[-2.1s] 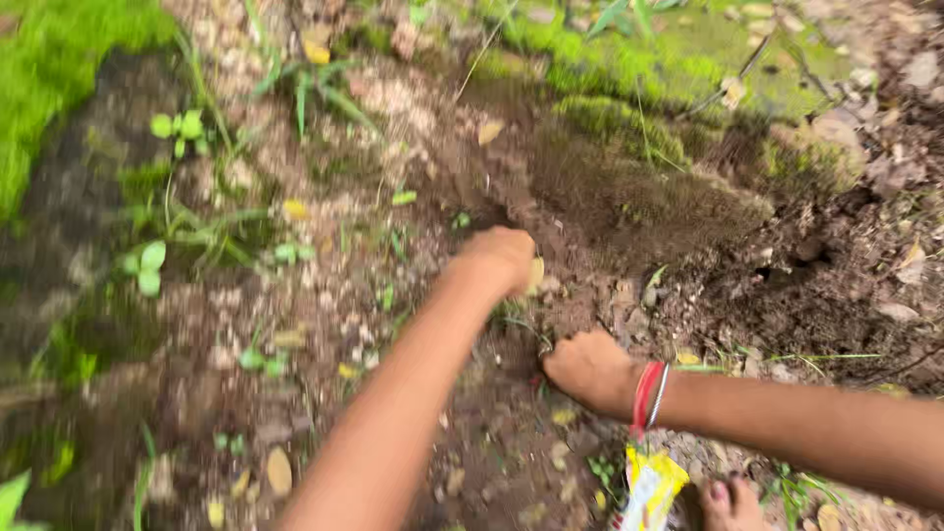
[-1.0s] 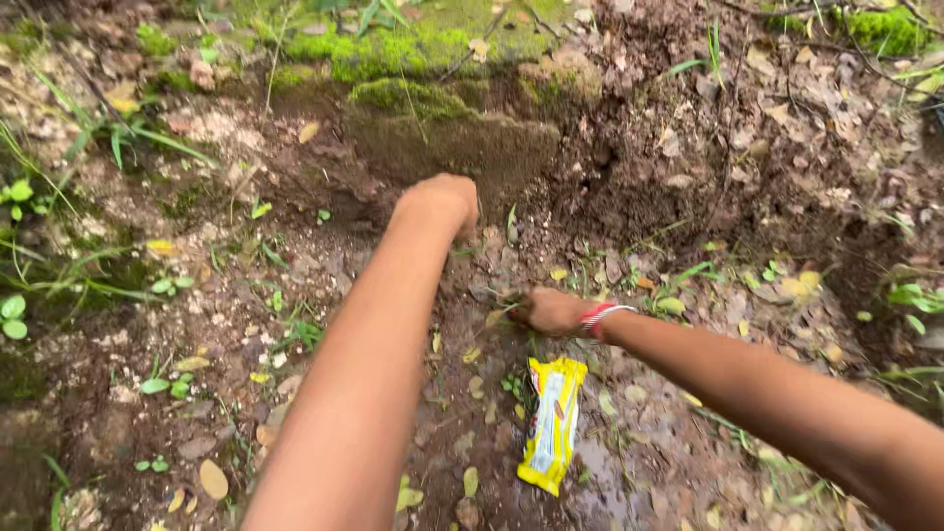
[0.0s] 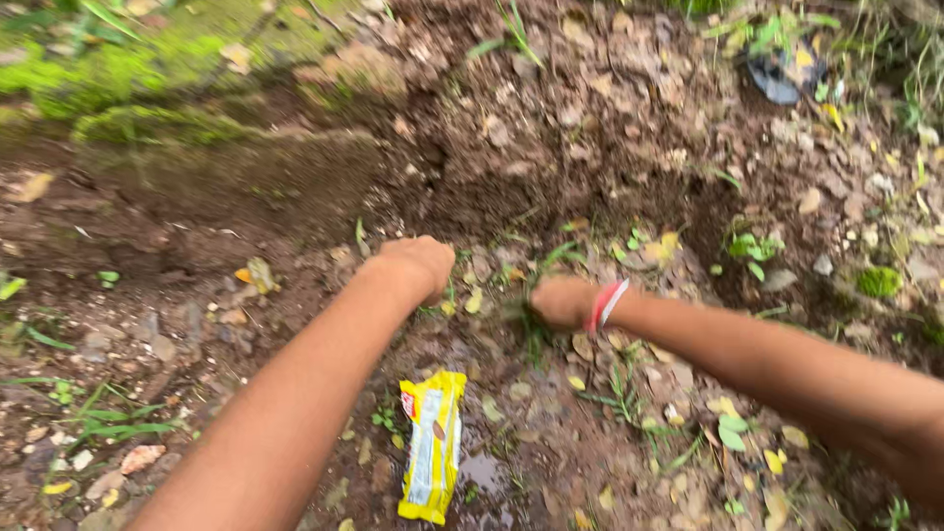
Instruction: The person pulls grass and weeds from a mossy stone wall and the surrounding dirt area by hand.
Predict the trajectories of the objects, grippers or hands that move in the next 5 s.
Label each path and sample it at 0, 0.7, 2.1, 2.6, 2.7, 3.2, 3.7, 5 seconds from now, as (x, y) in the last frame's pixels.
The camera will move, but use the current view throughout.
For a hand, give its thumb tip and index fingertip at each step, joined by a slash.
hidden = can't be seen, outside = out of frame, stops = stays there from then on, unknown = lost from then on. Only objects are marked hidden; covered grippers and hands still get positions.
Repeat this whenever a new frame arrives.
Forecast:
bunch of grass and weeds: (534, 302) (526, 311) (544, 268) (566, 290) (563, 304) (585, 386) (604, 400) (671, 442)
left hand: (423, 295)/(430, 277) (427, 305)/(438, 289) (544, 323)/(546, 296) (532, 323)/(534, 322) (522, 343)/(527, 339) (543, 334)/(548, 310) (540, 348)/(534, 338) (636, 401)/(632, 389)
right hand: (548, 316)/(556, 312) (542, 337)/(561, 325) (568, 268)/(559, 256) (607, 305)/(609, 300) (607, 321)/(616, 315) (616, 422)/(624, 405) (618, 432)/(645, 447) (726, 435)/(728, 407)

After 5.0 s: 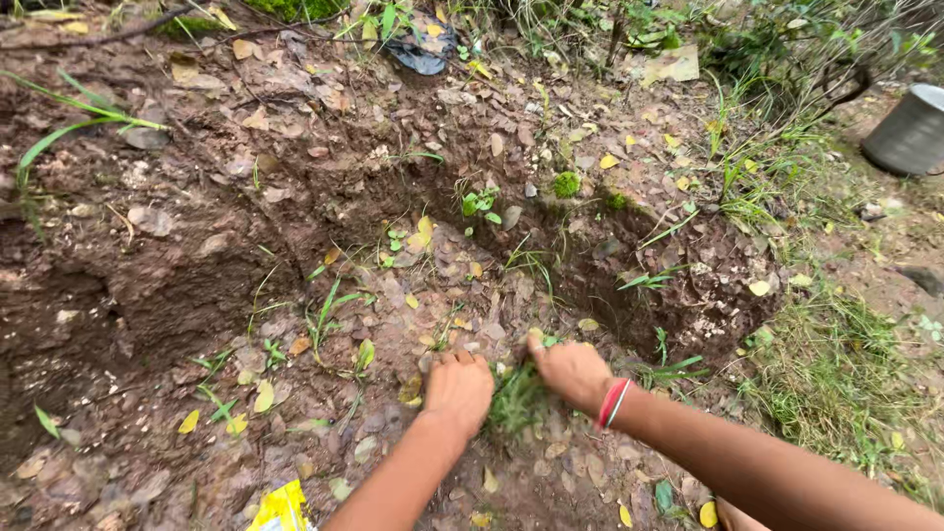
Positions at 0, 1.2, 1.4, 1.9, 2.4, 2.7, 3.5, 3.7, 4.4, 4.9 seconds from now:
small broad-leaved seedling: (479, 205) (479, 205) (479, 205) (479, 205) (479, 205) (479, 205) (467, 212) (475, 224) (506, 164) (490, 196)
bunch of grass and weeds: (515, 395) (448, 347) (418, 274) hidden hidden hidden hidden hidden hidden hidden
left hand: (473, 383)/(466, 374) (410, 320)/(409, 313) (384, 297)/(380, 275) (477, 328)/(478, 309) (514, 273)/(511, 251) (491, 288)/(479, 283) (443, 262)/(441, 253) (441, 267)/(443, 260) (463, 274)/(442, 246) (517, 229)/(504, 216)
right hand: (545, 362)/(535, 338) (537, 423)/(546, 425) (530, 412)/(541, 409) (549, 303)/(524, 277) (563, 302)/(564, 303) (559, 288)/(552, 271) (483, 215)/(465, 187) (490, 220)/(476, 210) (503, 191)/(503, 164) (512, 209)/(502, 171)

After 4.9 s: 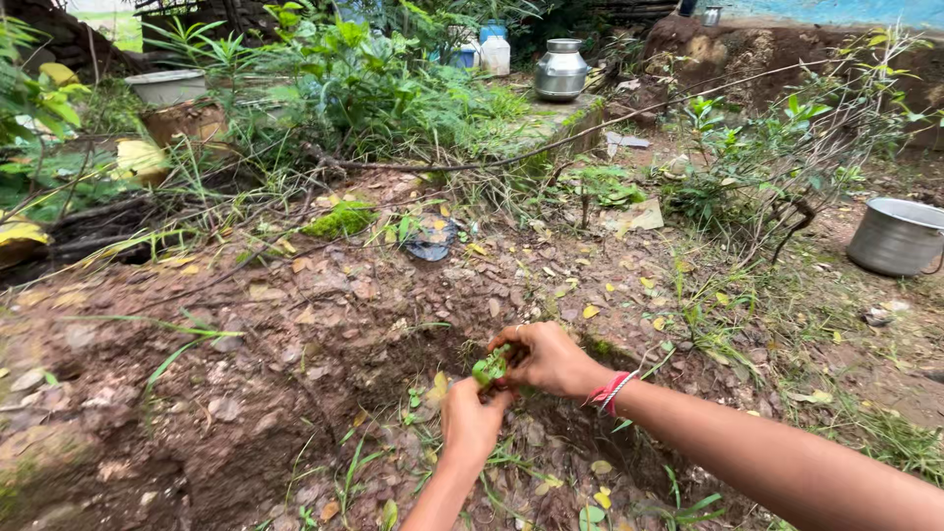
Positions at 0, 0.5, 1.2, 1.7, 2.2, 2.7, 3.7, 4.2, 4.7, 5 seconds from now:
small broad-leaved seedling: (490, 367) (505, 282) (592, 219) (619, 236) (616, 240) (615, 247) (616, 257) (621, 262) hidden hidden
left hand: (512, 395)/(501, 384) (527, 298)/(512, 295) (594, 232)/(588, 230) (610, 248)/(605, 244) (607, 252)/(603, 249) (608, 257)/(604, 252) (605, 277)/(605, 273) (603, 283)/(599, 281) (604, 294)/(597, 291) (608, 292)/(596, 294)
right hand: (502, 382)/(492, 351) (619, 292)/(623, 277) (601, 272)/(614, 248) (606, 282)/(611, 255) (605, 280)/(617, 260) (614, 279)/(617, 262) (616, 277)/(620, 270) (615, 281)/(618, 267) (610, 283)/(611, 279) (612, 281)/(609, 275)

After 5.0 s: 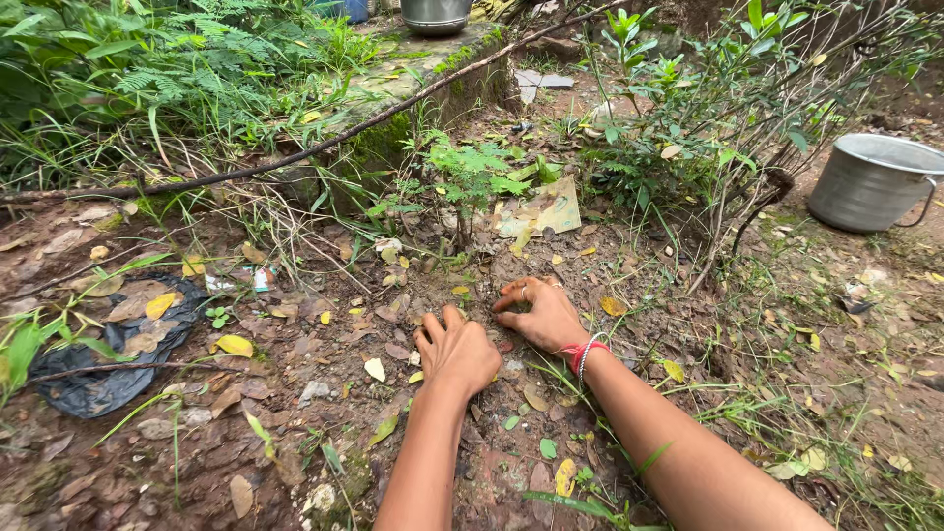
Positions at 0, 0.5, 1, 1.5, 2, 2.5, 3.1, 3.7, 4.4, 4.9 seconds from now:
left hand: (489, 350)/(474, 349) (487, 343)/(464, 315) (491, 343)/(482, 330) (493, 340)/(476, 343) (492, 338)/(481, 337) (495, 331)/(484, 330) (493, 335)/(483, 338) (497, 330)/(479, 325) (497, 348)/(474, 330) (127, 352)/(133, 339)
right hand: (499, 321)/(496, 309) (502, 322)/(492, 303) (502, 323)/(494, 309) (508, 321)/(504, 314) (509, 325)/(501, 319) (510, 325)/(497, 319) (510, 330)/(499, 324) (511, 328)/(498, 311) (506, 330)/(496, 304) (303, 378)/(312, 336)

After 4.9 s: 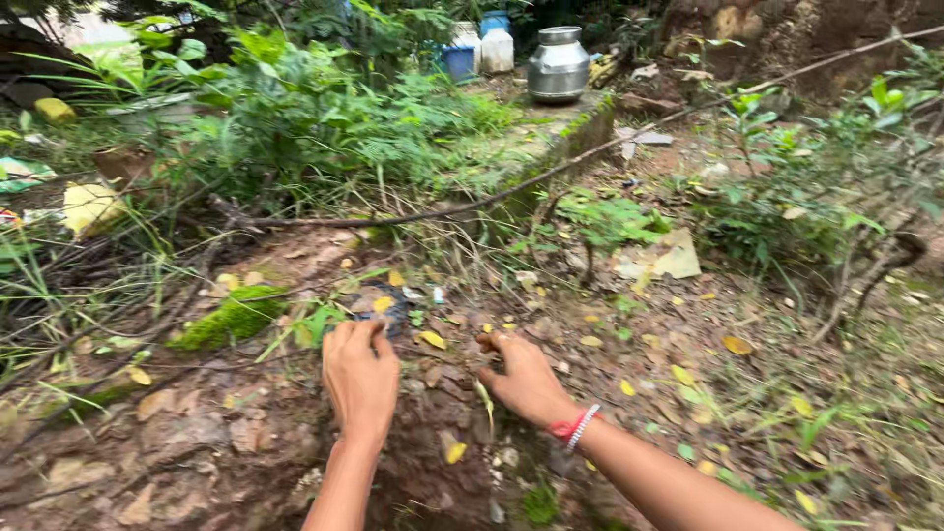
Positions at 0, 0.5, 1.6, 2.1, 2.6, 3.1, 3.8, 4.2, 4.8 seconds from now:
long thin grass stalks: (475, 258) (475, 258) (482, 279) (837, 418) (807, 389) hidden hidden hidden hidden
small green grass tuft: hidden hidden hidden (852, 523) (795, 498) (626, 418) (590, 423) outside outside
left hand: (377, 334)/(379, 326) (402, 311)/(386, 299) (496, 351)/(485, 343) outside/(772, 458) (766, 478)/outside (646, 406)/(667, 450) (634, 434)/(642, 487) outside outside
right hand: (479, 373)/(483, 341) (408, 296)/(463, 253) (519, 316)/(514, 314) (898, 443)/outside (801, 485)/(834, 459) (741, 390)/(734, 408) outside outside outside

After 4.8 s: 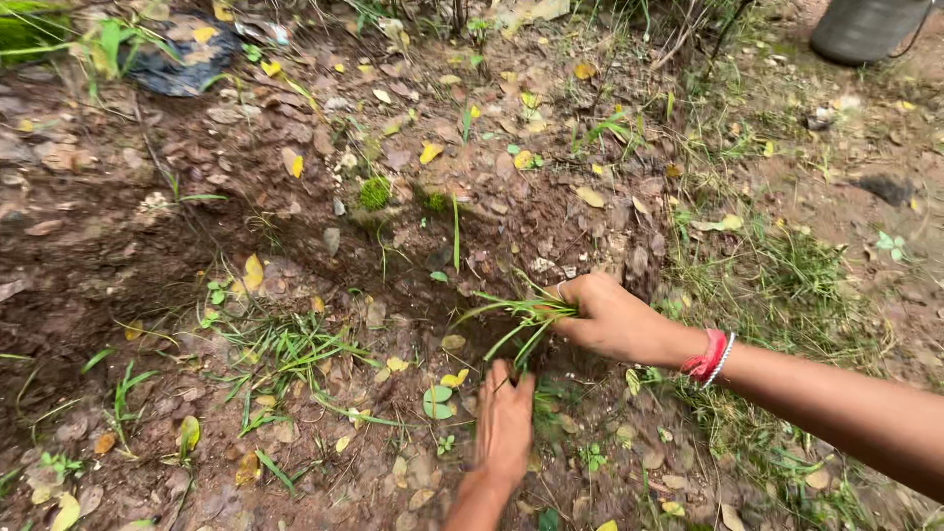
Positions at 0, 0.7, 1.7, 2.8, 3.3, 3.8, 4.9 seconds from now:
small green grass tuft: (299, 348) (299, 348) (299, 348) (306, 407) (250, 345) (239, 301) (225, 310)
bunch of long grass blades: (528, 313) (539, 398) (488, 413) (405, 330) (362, 324) (345, 328) (303, 331)
left hand: (521, 404)/(518, 378) (504, 396)/(520, 391) (419, 430)/(421, 424) (335, 425)/(335, 406) (288, 364)/(273, 339) (253, 335)/(261, 302) (264, 315)/(255, 289)
right hand: (546, 322)/(542, 320) (587, 391)/(560, 371) (534, 392)/(514, 378) (412, 350)/(424, 355) (362, 346)/(388, 364) (344, 352)/(374, 369) (301, 357)/(324, 373)

